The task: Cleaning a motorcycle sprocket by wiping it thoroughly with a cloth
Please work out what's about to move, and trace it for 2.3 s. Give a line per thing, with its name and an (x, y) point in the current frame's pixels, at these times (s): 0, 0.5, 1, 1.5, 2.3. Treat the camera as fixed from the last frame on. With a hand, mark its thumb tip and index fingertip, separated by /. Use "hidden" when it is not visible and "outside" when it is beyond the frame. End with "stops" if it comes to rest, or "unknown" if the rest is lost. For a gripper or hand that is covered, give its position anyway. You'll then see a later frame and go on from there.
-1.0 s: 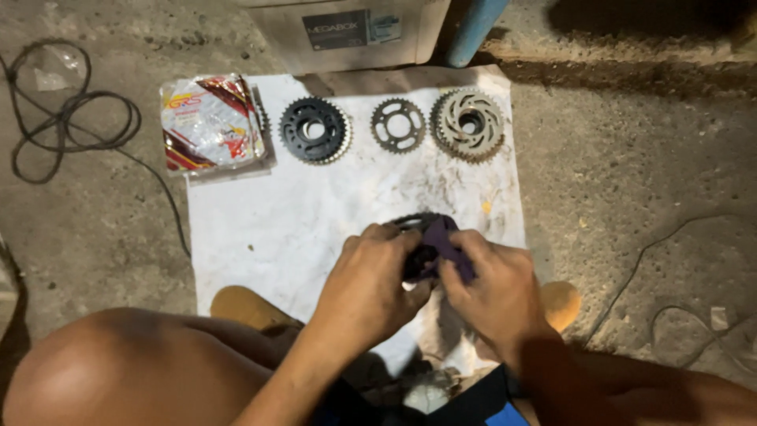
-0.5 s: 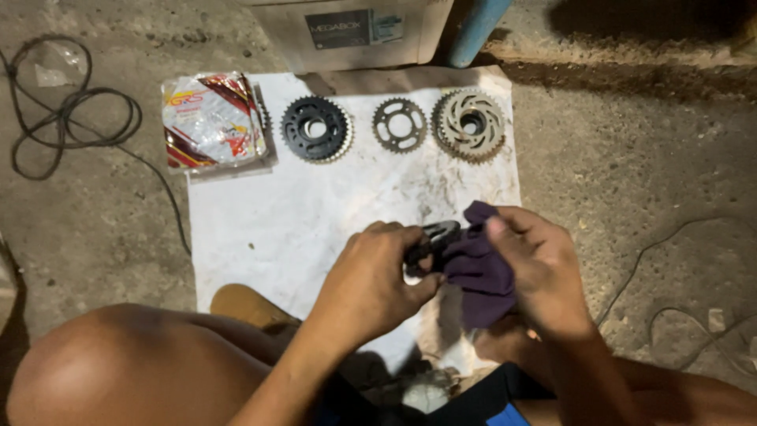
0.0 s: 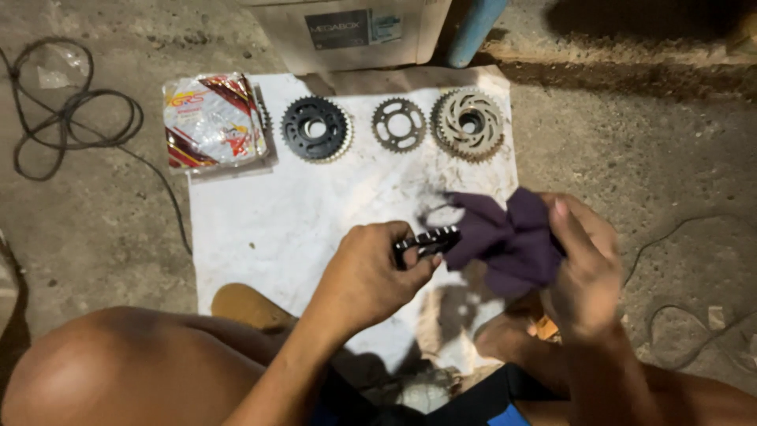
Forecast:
large black toothed sprocket: (426, 241) (426, 257) (426, 232) (411, 213) (397, 221)
purple cloth: (506, 241) (438, 244) (442, 246) (435, 256) (400, 245)
left hand: (428, 266)/(402, 278) (434, 279)/(418, 279) (386, 209)/(398, 263) (352, 209)/(378, 208) (375, 171)/(388, 160)
right hand: (562, 205)/(518, 203) (457, 240)/(440, 244) (480, 226)/(446, 225) (469, 225)/(449, 234) (398, 214)/(394, 193)

